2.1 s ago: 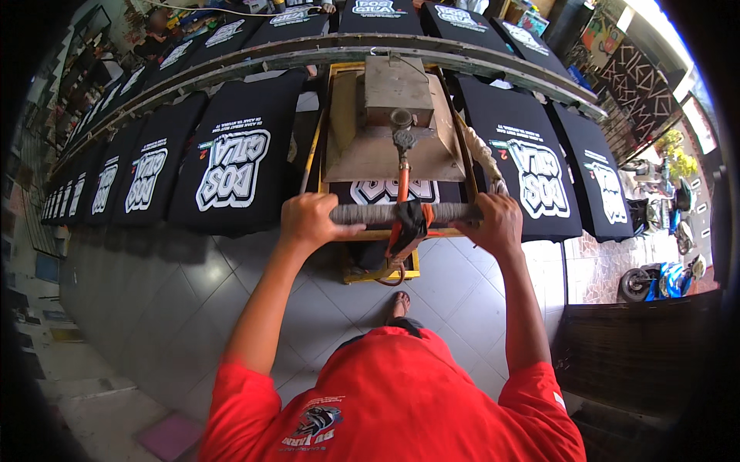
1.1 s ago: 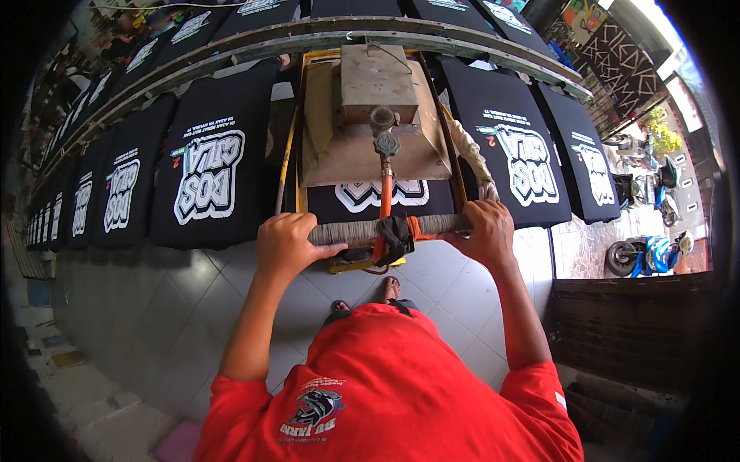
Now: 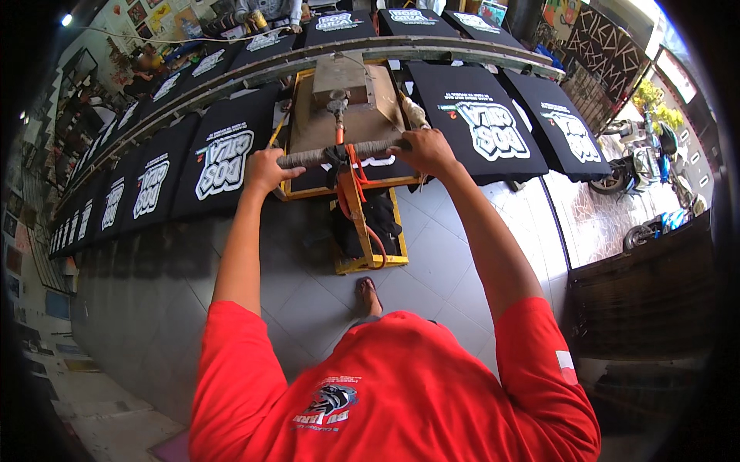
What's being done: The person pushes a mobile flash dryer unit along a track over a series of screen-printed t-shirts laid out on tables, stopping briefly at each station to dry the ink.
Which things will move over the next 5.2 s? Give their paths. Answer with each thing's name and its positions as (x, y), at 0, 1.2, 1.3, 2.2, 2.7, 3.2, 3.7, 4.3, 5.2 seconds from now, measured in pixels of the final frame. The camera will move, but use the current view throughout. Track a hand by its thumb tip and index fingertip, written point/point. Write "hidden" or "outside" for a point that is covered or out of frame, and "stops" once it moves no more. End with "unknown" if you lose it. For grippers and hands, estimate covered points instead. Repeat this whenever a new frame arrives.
yellow-framed flash dryer with metal hood: (345, 136) (337, 134) (336, 133) (340, 134) (340, 135) (349, 145) (353, 146) (351, 138) (345, 104)
left hand: (304, 172)/(278, 164) (319, 172)/(290, 166) (321, 172)/(293, 165) (323, 170)/(295, 165) (318, 170)/(291, 163) (304, 169)/(278, 165) (303, 167)/(279, 161) (305, 178)/(279, 176) (301, 179)/(264, 176)
right hand: (387, 155)/(410, 148) (410, 134)/(424, 143) (413, 132)/(427, 143) (428, 137)/(433, 133) (414, 130)/(427, 143) (397, 130)/(411, 146) (397, 131)/(409, 147) (388, 162)/(418, 157) (407, 149)/(444, 140)

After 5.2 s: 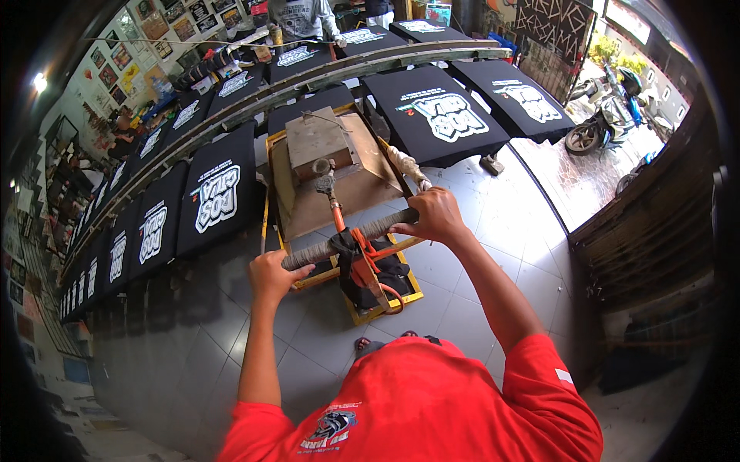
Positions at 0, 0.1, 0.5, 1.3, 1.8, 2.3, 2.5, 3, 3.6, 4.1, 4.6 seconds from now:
yellow-framed flash dryer with metal hood: (335, 196) (333, 194) (333, 196) (328, 195) (332, 190) (332, 191) (330, 192) (344, 186) stops
left hand: (313, 267)/(283, 267) (314, 266)/(283, 266) (316, 265)/(284, 266) (316, 266)/(283, 267) (321, 268)/(289, 268) (322, 264)/(291, 265) (321, 262)/(291, 263) (328, 241)/(299, 237) (330, 236)/(304, 233) stops
right hand: (391, 231)/(420, 215) (391, 231)/(421, 215) (392, 230)/(421, 214) (393, 230)/(419, 215) (400, 234)/(423, 216) (402, 234)/(422, 214) (400, 235)/(420, 215) (406, 226)/(423, 215) (401, 218)/(423, 205) (407, 215)/(426, 203) (407, 213)/(424, 200)

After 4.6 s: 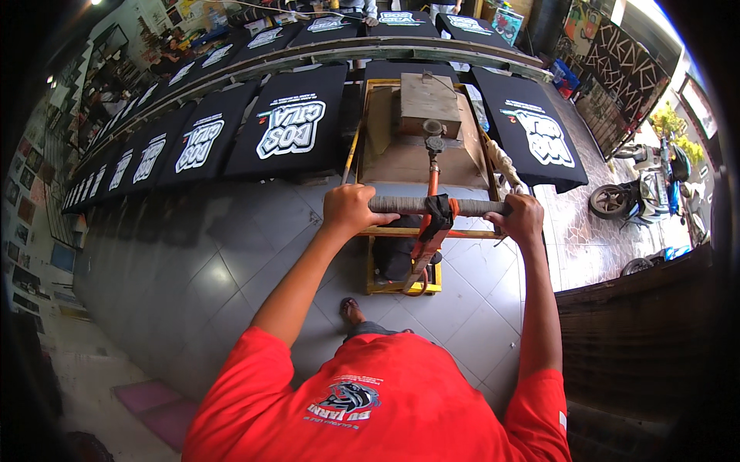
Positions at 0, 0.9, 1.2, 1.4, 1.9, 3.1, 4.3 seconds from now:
left hand: (396, 220)/(362, 206) (395, 220)/(362, 207) (394, 220)/(361, 207) (394, 220)/(361, 207) (394, 220)/(362, 206) (394, 222)/(361, 210) (404, 181)/(381, 169)
right hand: (484, 219)/(507, 209) (481, 221)/(504, 211) (479, 220)/(504, 211) (479, 219)/(504, 212) (479, 220)/(503, 211) (478, 222)/(501, 211) (467, 183)/(486, 177)

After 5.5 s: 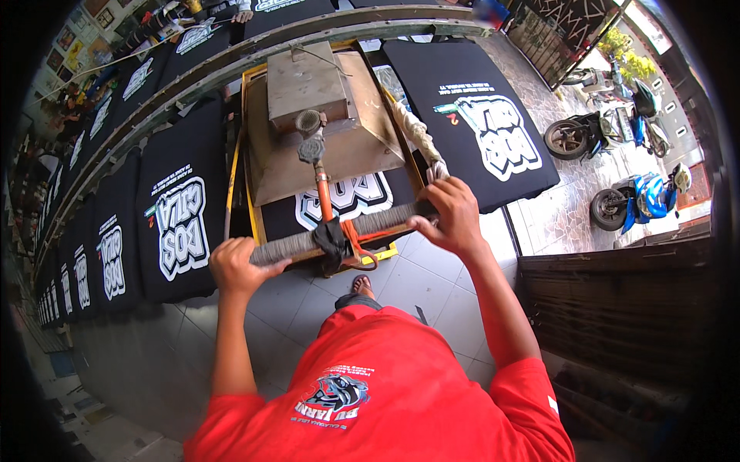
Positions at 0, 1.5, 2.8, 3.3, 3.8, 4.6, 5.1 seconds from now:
yellow-framed flash dryer with metal hood: (321, 156) (321, 155) (325, 186) (322, 205) (321, 208) (331, 223) (341, 267)
left hand: (289, 259)/(249, 260) (283, 250)/(238, 255) (297, 255)/(258, 249) (293, 274)/(253, 267) (293, 275)/(252, 267) (296, 290)/(257, 276) (316, 341)/(274, 326)
right hand: (403, 224)/(427, 203) (398, 218)/(424, 195) (407, 209)/(438, 188) (408, 231)/(438, 207) (409, 230)/(439, 207) (413, 245)/(445, 223) (435, 294)/(466, 265)

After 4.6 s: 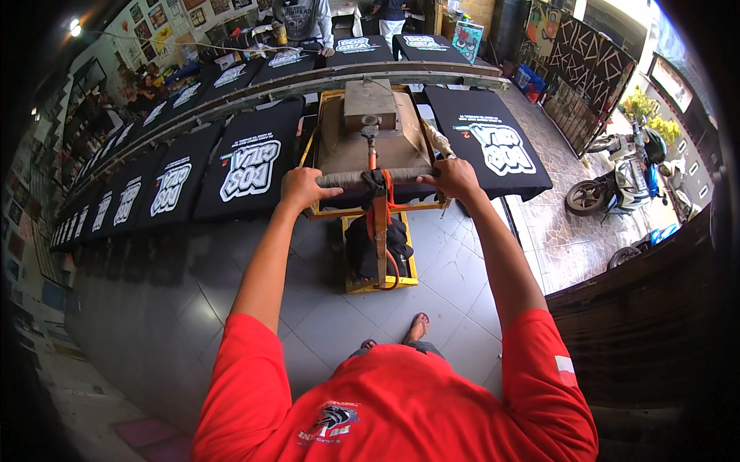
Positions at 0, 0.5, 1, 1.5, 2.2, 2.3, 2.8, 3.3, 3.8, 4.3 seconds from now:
yellow-framed flash dryer with metal hood: (372, 157) (373, 175) (376, 188) (378, 187) (377, 187) (378, 188) (407, 195) (503, 201) (530, 189) (526, 180)
left hand: (341, 193)/(317, 184) (343, 223)/(318, 213) (345, 254)/(313, 243) (348, 250)/(313, 242) (348, 250)/(316, 241) (348, 250)/(317, 240) (379, 266)/(343, 257) (485, 259)/(459, 248) (523, 231)/(498, 220) (539, 223)/(521, 214)
right hand: (417, 181)/(441, 179) (427, 211)/(451, 203) (436, 240)/(461, 228) (435, 238)/(459, 224) (434, 236)/(459, 223) (435, 237)/(460, 224) (466, 255)/(487, 241) (546, 253)/(561, 244) (567, 229)/(579, 222) (581, 219)/(587, 205)

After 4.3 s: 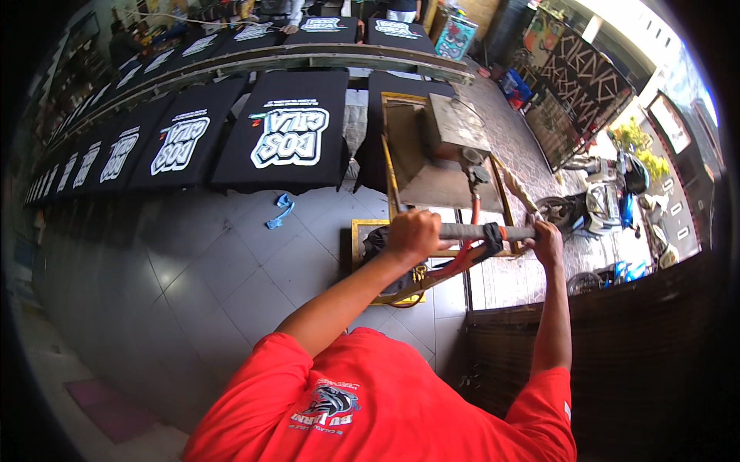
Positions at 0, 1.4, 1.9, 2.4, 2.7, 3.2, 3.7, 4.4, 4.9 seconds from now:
yellow-framed flash dryer with metal hood: (453, 187) (470, 177) stops
left hand: (452, 245)/(429, 230) (450, 238)/(423, 225) (450, 236)/(422, 226) (448, 236)/(420, 226) (447, 236)/(419, 225) (448, 236)/(419, 226) (441, 237)/(411, 225) stops
right hand: (524, 246)/(535, 231) (513, 234)/(532, 225) (513, 233)/(531, 223) (512, 231)/(531, 223) (512, 231)/(530, 223) (512, 231)/(530, 222) (508, 233)/(528, 226) stops

